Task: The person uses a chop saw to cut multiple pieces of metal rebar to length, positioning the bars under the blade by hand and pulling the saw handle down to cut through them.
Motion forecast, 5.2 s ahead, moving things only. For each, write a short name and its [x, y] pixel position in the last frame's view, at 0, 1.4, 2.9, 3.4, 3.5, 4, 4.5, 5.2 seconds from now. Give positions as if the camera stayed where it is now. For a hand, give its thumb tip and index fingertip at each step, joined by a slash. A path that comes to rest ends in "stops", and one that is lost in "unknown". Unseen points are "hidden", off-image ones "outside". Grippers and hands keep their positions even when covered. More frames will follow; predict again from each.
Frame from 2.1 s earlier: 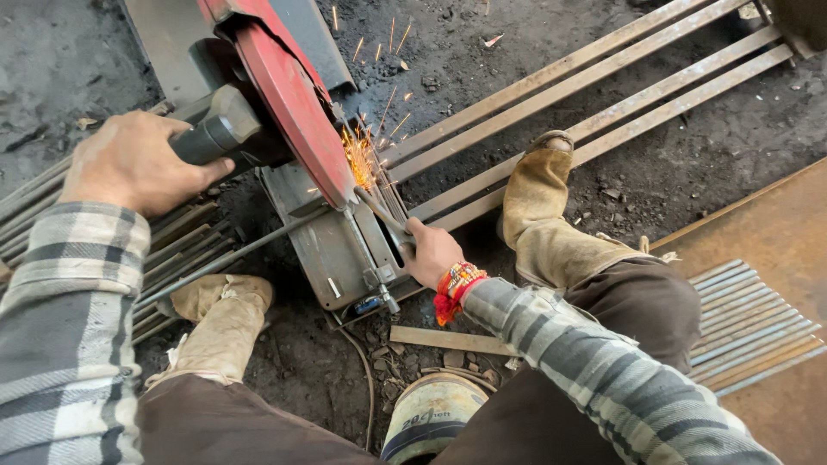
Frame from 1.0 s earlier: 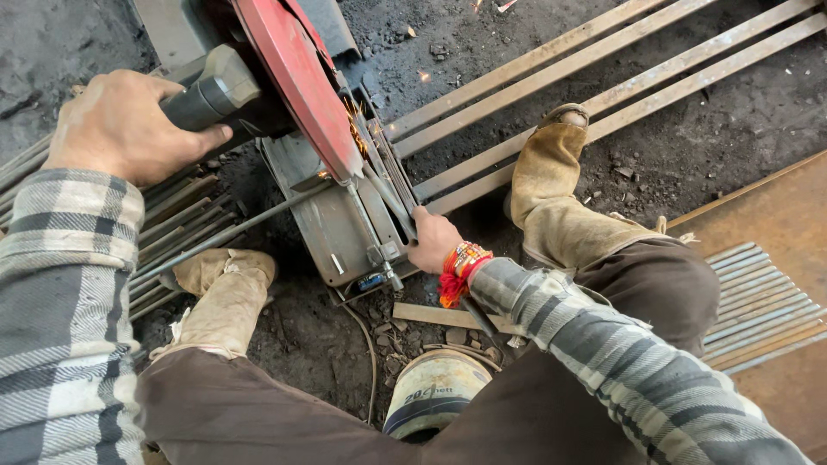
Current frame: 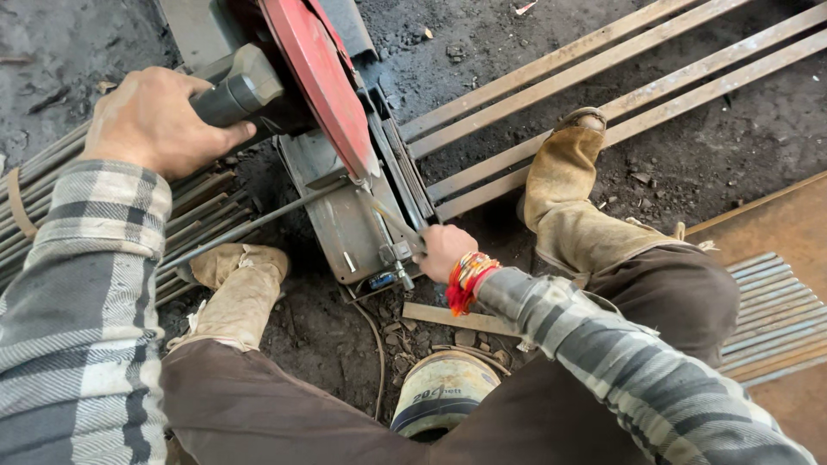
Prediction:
short steel rod: [434, 256] [441, 238] [446, 139] [454, 175] [453, 192] [450, 248] [448, 235] [445, 247]
right hand: [418, 258]/[430, 250] [417, 221]/[427, 241] [443, 201]/[429, 188] [434, 177]/[428, 188] [439, 179]/[436, 199] [418, 212]/[426, 238] [416, 218]/[433, 221] [415, 209]/[422, 237]

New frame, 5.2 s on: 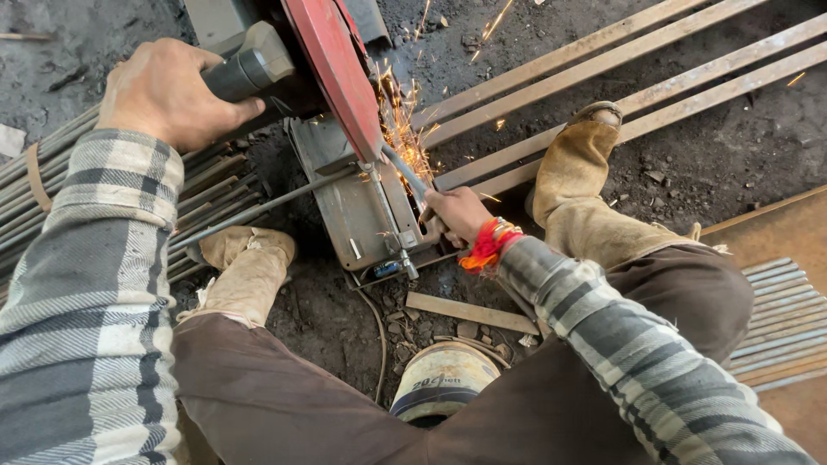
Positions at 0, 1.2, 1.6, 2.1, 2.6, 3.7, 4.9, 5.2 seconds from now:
short steel rod: [457, 232] [457, 225] [452, 240] [459, 228] [448, 243] [452, 234] [458, 215] [448, 232]
right hand: [429, 193]/[435, 222] [430, 206]/[441, 213] [429, 194]/[417, 226] [430, 207]/[446, 218] [430, 203]/[430, 220] [427, 200]/[425, 210] [444, 211]/[438, 185] [429, 208]/[430, 205]

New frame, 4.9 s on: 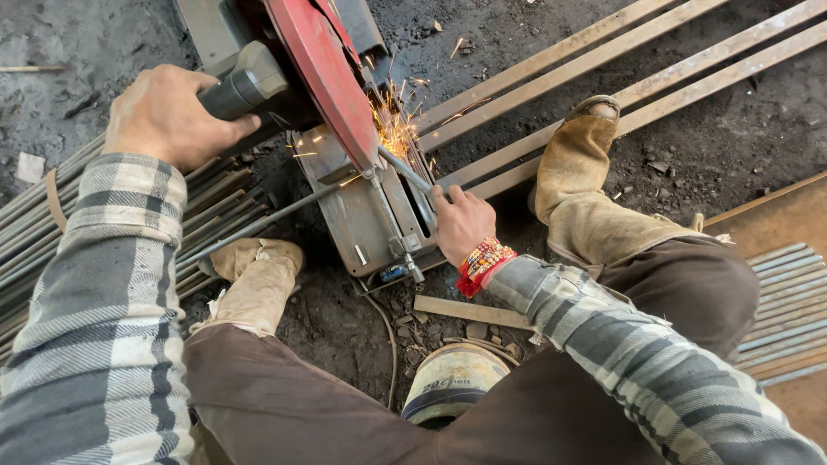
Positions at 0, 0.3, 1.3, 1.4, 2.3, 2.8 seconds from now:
short steel rod: [456, 217] [447, 234] [455, 229] [452, 234] [447, 246] [456, 236]
right hand: [442, 214]/[436, 189] [427, 212]/[429, 209] [434, 222]/[441, 216] [434, 226]/[440, 218] [428, 209]/[415, 228] [435, 204]/[432, 225]

